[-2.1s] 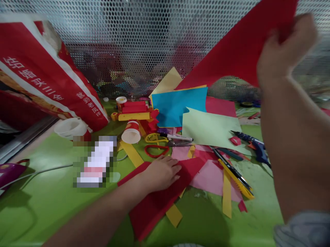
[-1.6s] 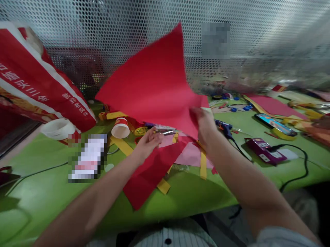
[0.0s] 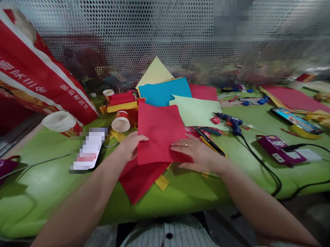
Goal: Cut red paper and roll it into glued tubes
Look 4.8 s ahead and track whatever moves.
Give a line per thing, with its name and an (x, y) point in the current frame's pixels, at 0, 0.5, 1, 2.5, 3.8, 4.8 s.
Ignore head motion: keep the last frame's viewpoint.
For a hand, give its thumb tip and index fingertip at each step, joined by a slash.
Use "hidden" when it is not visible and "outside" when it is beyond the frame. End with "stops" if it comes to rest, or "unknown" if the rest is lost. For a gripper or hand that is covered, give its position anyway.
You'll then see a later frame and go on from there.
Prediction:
red paper sheet with notched edge: (161, 134) (163, 132) (169, 133) (176, 98) hidden (200, 93)
rectangular red paper sheet: (142, 176) (142, 176) (142, 176) (149, 161) (149, 159) (168, 171)
left hand: (150, 140)/(153, 135) (159, 159)/(160, 136) (148, 136)/(145, 130) (160, 184)/(152, 163) (148, 170)/(149, 149) (139, 194)/(145, 197)
right hand: (179, 164)/(170, 152) (191, 148)/(184, 152) (197, 136)/(199, 139) (178, 124)/(172, 111) unknown

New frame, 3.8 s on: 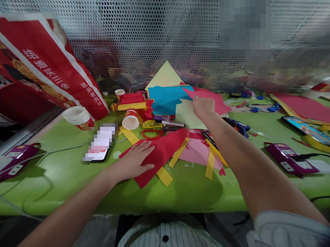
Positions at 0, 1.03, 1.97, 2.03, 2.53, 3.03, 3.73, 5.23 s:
rectangular red paper sheet: (155, 154) (175, 166) (164, 155) (164, 155) (163, 154) (164, 160) stops
left hand: (153, 165)/(155, 146) (144, 185)/(149, 189) (145, 158)/(139, 141) (144, 159)/(140, 142) (144, 157)/(146, 155) (143, 161)/(148, 160) (144, 165)/(148, 165) (144, 166)/(156, 166)

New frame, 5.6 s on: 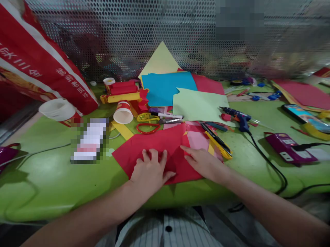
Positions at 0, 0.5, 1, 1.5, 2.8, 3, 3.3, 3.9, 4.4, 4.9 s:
rectangular red paper sheet: (163, 156) (165, 155) (168, 156) (168, 156) (161, 136) (157, 129) (157, 128) (200, 88) (181, 96) (133, 84)
left hand: (171, 172)/(164, 152) (173, 174)/(164, 151) (173, 173)/(165, 151) (170, 165)/(162, 143) (145, 115)/(143, 125) (135, 110)/(134, 121) (136, 109)/(134, 120) (184, 143)/(178, 148) (173, 131)/(169, 148) (147, 114)/(147, 127)
right hand: (186, 155)/(179, 147) (186, 156)/(181, 145) (179, 141)/(179, 134) (177, 137)/(180, 138) (207, 106)/(178, 119) (170, 137)/(166, 135) (167, 140)/(172, 148) (185, 117)/(185, 133) (174, 129)/(175, 144) (205, 104)/(197, 112)

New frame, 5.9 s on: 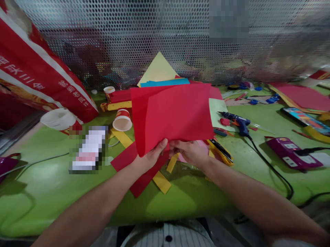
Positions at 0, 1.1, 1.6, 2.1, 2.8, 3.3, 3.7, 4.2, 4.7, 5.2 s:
rectangular red paper sheet: (173, 117) (174, 112) (178, 113) (188, 108) (193, 111) (168, 108) (143, 101) (159, 117) (154, 156) (156, 158)
left hand: (169, 139)/(161, 155) (169, 138)/(165, 151) (167, 143)/(160, 150) (159, 137)/(152, 140) (169, 138)/(165, 144) (160, 132)/(157, 139) (145, 121)/(142, 128) (168, 137)/(163, 139) (177, 203)/(178, 216) (162, 168)/(165, 155)
right hand: (169, 144)/(172, 149) (166, 144)/(166, 153) unknown

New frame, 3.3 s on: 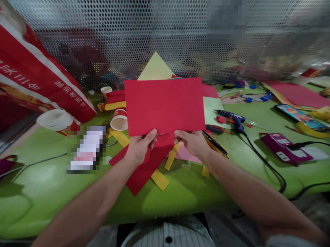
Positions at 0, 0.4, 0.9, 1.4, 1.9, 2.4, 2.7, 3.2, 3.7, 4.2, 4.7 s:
rectangular red paper sheet: (165, 106) (140, 100) (156, 116) (152, 154) (154, 156) (154, 159) (153, 160) (153, 163) stops
yellow and black utility knife: (216, 145) (216, 145) (216, 145) (216, 145) (216, 145) (221, 147) (212, 140) (211, 161) (211, 160) (209, 160) (208, 163)
left hand: (157, 131)/(154, 137) (142, 120)/(139, 127) (164, 135)/(160, 137) (174, 198)/(176, 211) (160, 166)/(163, 153) (161, 167)/(164, 163) (165, 162)/(170, 153) (163, 167)/(170, 158) (165, 172)/(172, 160) stops
right hand: (175, 130)/(176, 134) (193, 113)/(197, 116) (185, 118)/(185, 115) (175, 141)/(171, 132) (200, 130)/(198, 130) (207, 137)/(206, 134) (212, 141)/(201, 133) (216, 160)/(202, 152) (216, 160)/(203, 154) (213, 159)/(201, 154) (208, 161)/(196, 157)

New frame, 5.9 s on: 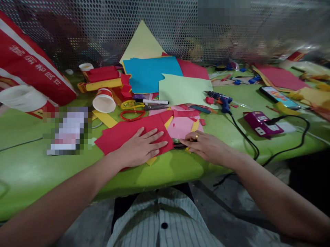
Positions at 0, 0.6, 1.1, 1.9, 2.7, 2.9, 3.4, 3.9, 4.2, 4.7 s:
rectangular red paper sheet: (137, 141) (136, 141) (136, 141) (136, 142) (135, 146) (134, 150) stops
yellow and black utility knife: (186, 145) (186, 146) (185, 147) (184, 147) (187, 151) (185, 153) (184, 155) (188, 158) (181, 156) (178, 157)
right hand: (189, 147)/(178, 143) (190, 149)/(179, 144) (190, 150)/(179, 145) (191, 150)/(180, 145) (194, 153)/(184, 148) (193, 157)/(182, 151) (197, 160)/(183, 156) (200, 163)/(186, 158) (194, 160)/(180, 156) (191, 160)/(176, 157)

